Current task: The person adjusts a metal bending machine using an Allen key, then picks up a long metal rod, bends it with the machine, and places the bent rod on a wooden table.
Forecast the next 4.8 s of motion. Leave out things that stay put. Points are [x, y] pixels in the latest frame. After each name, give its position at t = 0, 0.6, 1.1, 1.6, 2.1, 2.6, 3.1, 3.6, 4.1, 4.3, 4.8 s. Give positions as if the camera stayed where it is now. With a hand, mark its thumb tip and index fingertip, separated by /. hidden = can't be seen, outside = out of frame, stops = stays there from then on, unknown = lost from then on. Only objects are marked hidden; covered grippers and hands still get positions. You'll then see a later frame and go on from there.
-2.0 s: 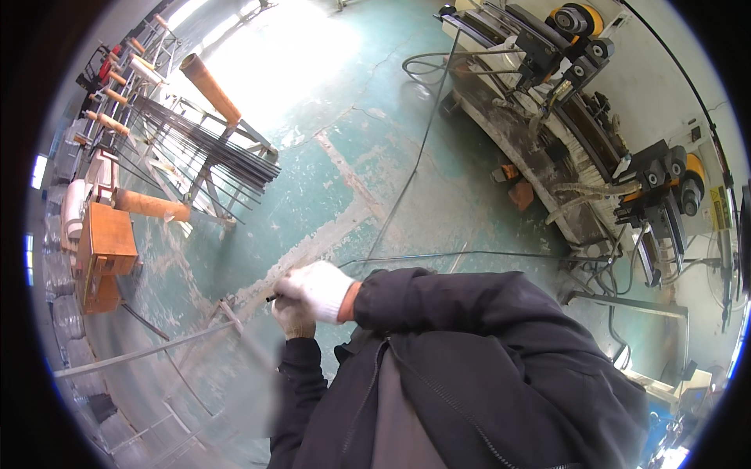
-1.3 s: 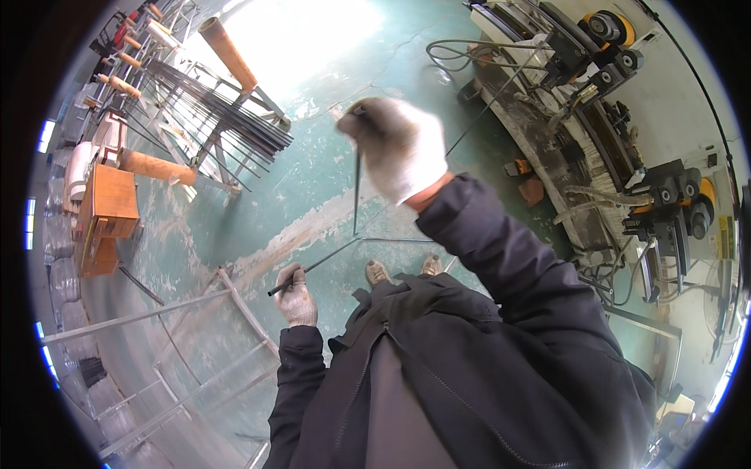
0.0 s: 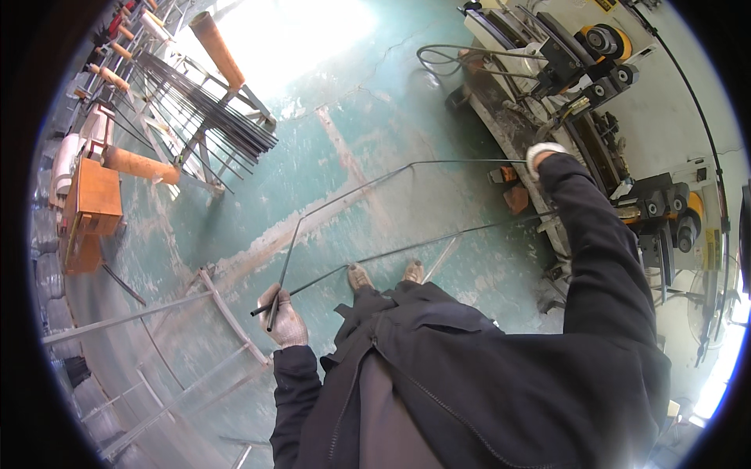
U-shaped black metal rod: [405, 249] [414, 244] [408, 243] [408, 247] [382, 254] [384, 254] [389, 247] [358, 260] [267, 316] [232, 323] [158, 271]
U-shaped black metal rod: [356, 189] [407, 232] [404, 233] [408, 243] [381, 249] [382, 252] [388, 245] [356, 259] [264, 316] [228, 323] [157, 270]
left hand: [281, 293]/[276, 288] [266, 279]/[265, 281] [267, 276]/[265, 276] [250, 248]/[249, 248] [256, 244]/[256, 245] [251, 254]/[251, 255] [246, 257]/[247, 262] [222, 305]/[223, 305] [167, 330]/[172, 334] [145, 316]/[148, 318] [99, 260]/[100, 261]
right hand: [542, 171]/[539, 162] [583, 210]/[574, 204] [567, 227]/[569, 213] [555, 211]/[554, 211] [543, 222]/[545, 225] [547, 224]/[548, 231] [536, 225]/[538, 234] [522, 218]/[524, 232] [434, 228]/[441, 244] [388, 235]/[396, 248] [256, 207]/[265, 222]

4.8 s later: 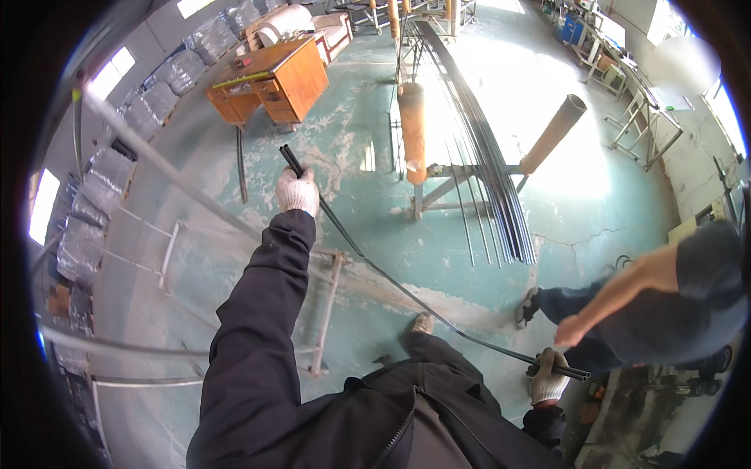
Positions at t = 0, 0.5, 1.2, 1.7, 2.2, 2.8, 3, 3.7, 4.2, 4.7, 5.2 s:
U-shaped black metal rod: [408, 294] [366, 175] [368, 101] [377, 85] [377, 91] [387, 98] [388, 100] [348, 60] [303, 34] [303, 45] [312, 42]
U-shaped black metal rod: [408, 292] [379, 218] [384, 163] [389, 146] [390, 151] [392, 151] [393, 153] [385, 161] [385, 161] [385, 161] hidden
left hand: [308, 167]/[305, 168] [279, 99]/[277, 103] [325, 55]/[325, 55] [361, 49]/[362, 47] [391, 48]/[387, 52] [389, 54]/[383, 57] [383, 52]/[379, 56] [345, 40]/[345, 42] [280, 41]/[282, 43] [239, 40]/[241, 42] [245, 62]/[242, 66]
right hand: [551, 348]/[541, 360] [486, 235]/[481, 254] [422, 152]/[417, 163] [405, 137]/[398, 145] [416, 143]/[410, 165] [405, 164]/[403, 177] [401, 165]/[397, 175] [426, 90]/[427, 95] outside [375, 41]/[373, 48] [351, 19]/[352, 22]

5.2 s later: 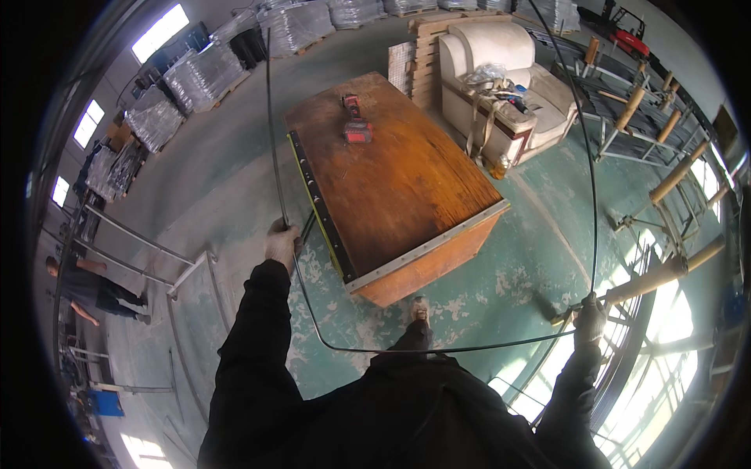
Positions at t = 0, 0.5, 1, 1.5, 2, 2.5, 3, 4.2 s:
U-shaped black metal rod: [452, 349] [456, 254] [461, 227] [462, 243] [460, 244] [458, 244] [458, 243] [460, 237]
left hand: [296, 225]/[292, 219] [340, 247]/[331, 242] [396, 257]/[395, 257] [393, 272]/[393, 273] [394, 271]/[392, 272] [402, 269]/[395, 271] stops
right hand: [594, 293]/[585, 300] [548, 171]/[547, 183] [519, 160]/[521, 167] [532, 191]/[528, 186] [519, 180]/[523, 183] [520, 180]/[523, 184] [520, 177]/[522, 180] [526, 167]/[529, 170]

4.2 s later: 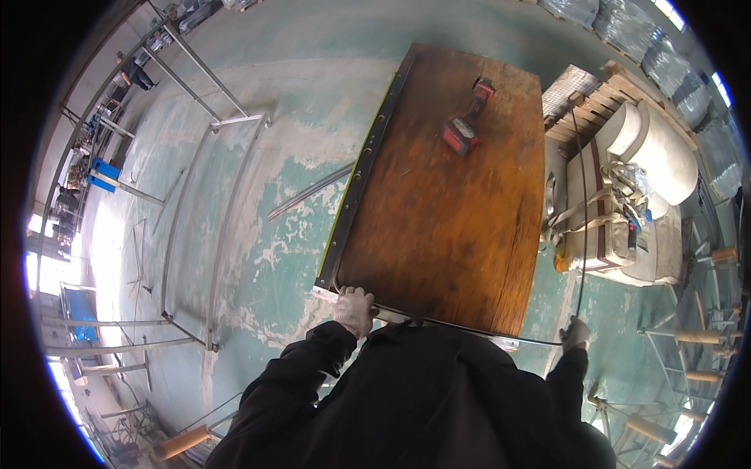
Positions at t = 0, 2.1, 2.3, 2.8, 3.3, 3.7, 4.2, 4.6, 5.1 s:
U-shaped black metal rod: [452, 326] [450, 326] [452, 325] [449, 324] [449, 325] [447, 325] [456, 329] [408, 298] [360, 232]
left hand: [375, 311]/[369, 306] [371, 309]/[370, 306] [372, 313]/[370, 308] [368, 313]/[369, 307] [367, 314]/[369, 306] [367, 314]/[369, 307] [367, 299]/[366, 293] [355, 249]/[358, 243] [379, 297]/[381, 295]
right hand: [574, 316]/[574, 321] [560, 316]/[560, 317] [556, 319]/[558, 321] [558, 313]/[558, 316] [556, 312]/[559, 314] [556, 314]/[558, 315] [582, 322]/[575, 328] [521, 346]/[509, 345] [416, 317]/[414, 319]

